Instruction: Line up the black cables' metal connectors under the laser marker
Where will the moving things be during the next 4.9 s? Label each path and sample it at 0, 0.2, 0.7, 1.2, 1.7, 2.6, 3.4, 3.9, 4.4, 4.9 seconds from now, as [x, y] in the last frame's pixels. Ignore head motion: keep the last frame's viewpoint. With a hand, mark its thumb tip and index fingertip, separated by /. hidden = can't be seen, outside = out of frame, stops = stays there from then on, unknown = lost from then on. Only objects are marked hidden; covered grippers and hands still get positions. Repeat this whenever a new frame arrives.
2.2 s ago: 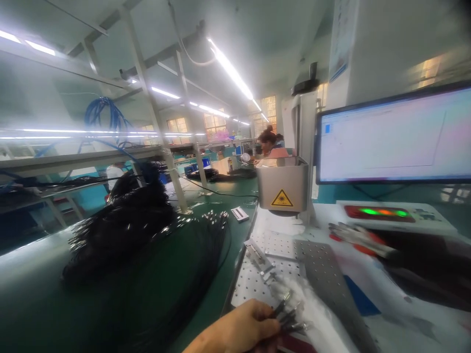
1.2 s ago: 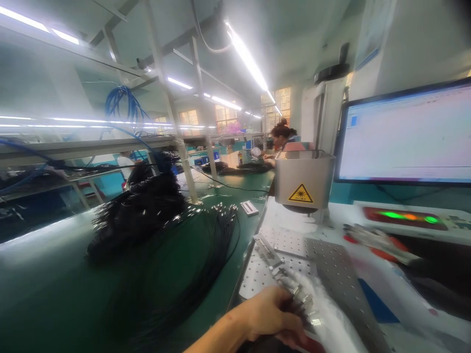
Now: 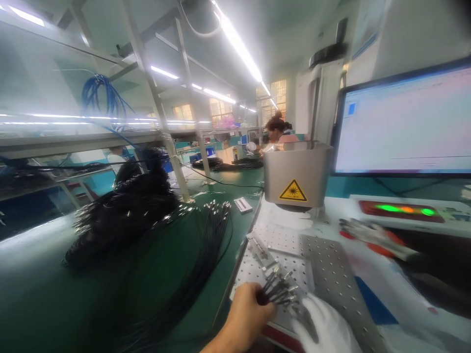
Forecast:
left hand: [269, 310]/[264, 311] [271, 310]/[266, 311] [273, 315]/[267, 314] [275, 318]/[268, 316] [279, 318]/[269, 318] [277, 306]/[268, 302] [275, 311]/[269, 307] [276, 294]/[267, 296] [271, 295]/[264, 298] [270, 297]/[263, 298]
right hand: [298, 316]/[303, 300] [299, 320]/[302, 304] [308, 322]/[296, 305] [314, 326]/[293, 304] [313, 320]/[294, 304] [314, 319]/[292, 302] [314, 322]/[288, 298] [317, 316]/[288, 296] [316, 313]/[287, 296] [314, 316]/[284, 293]

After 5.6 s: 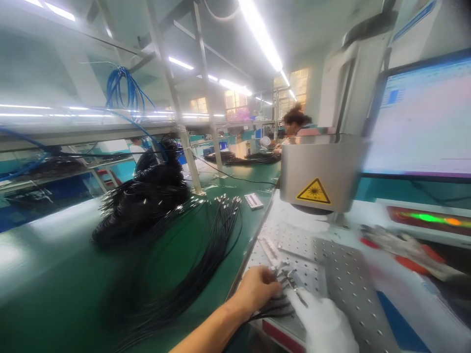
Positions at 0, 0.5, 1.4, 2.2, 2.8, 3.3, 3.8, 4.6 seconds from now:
left hand: [277, 291]/[274, 290] [274, 292]/[267, 295] [276, 295]/[275, 293] [277, 287]/[277, 285] [280, 290]/[276, 282] [278, 289]/[272, 278] [267, 278]/[271, 278] [272, 283]/[276, 283]
right hand: [314, 320]/[289, 294] [320, 321]/[290, 296] [316, 310]/[287, 289] [314, 305]/[286, 287] [315, 303]/[284, 279] [315, 304]/[283, 284] [288, 279]/[293, 275] [311, 298]/[282, 279]

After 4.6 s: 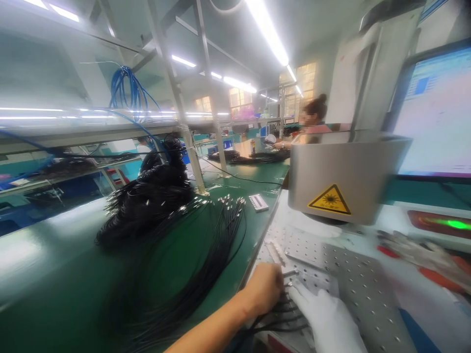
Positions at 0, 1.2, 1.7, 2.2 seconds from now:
bunch of black cables with metal connectors: [285, 304] [294, 308] [294, 312] [291, 308]

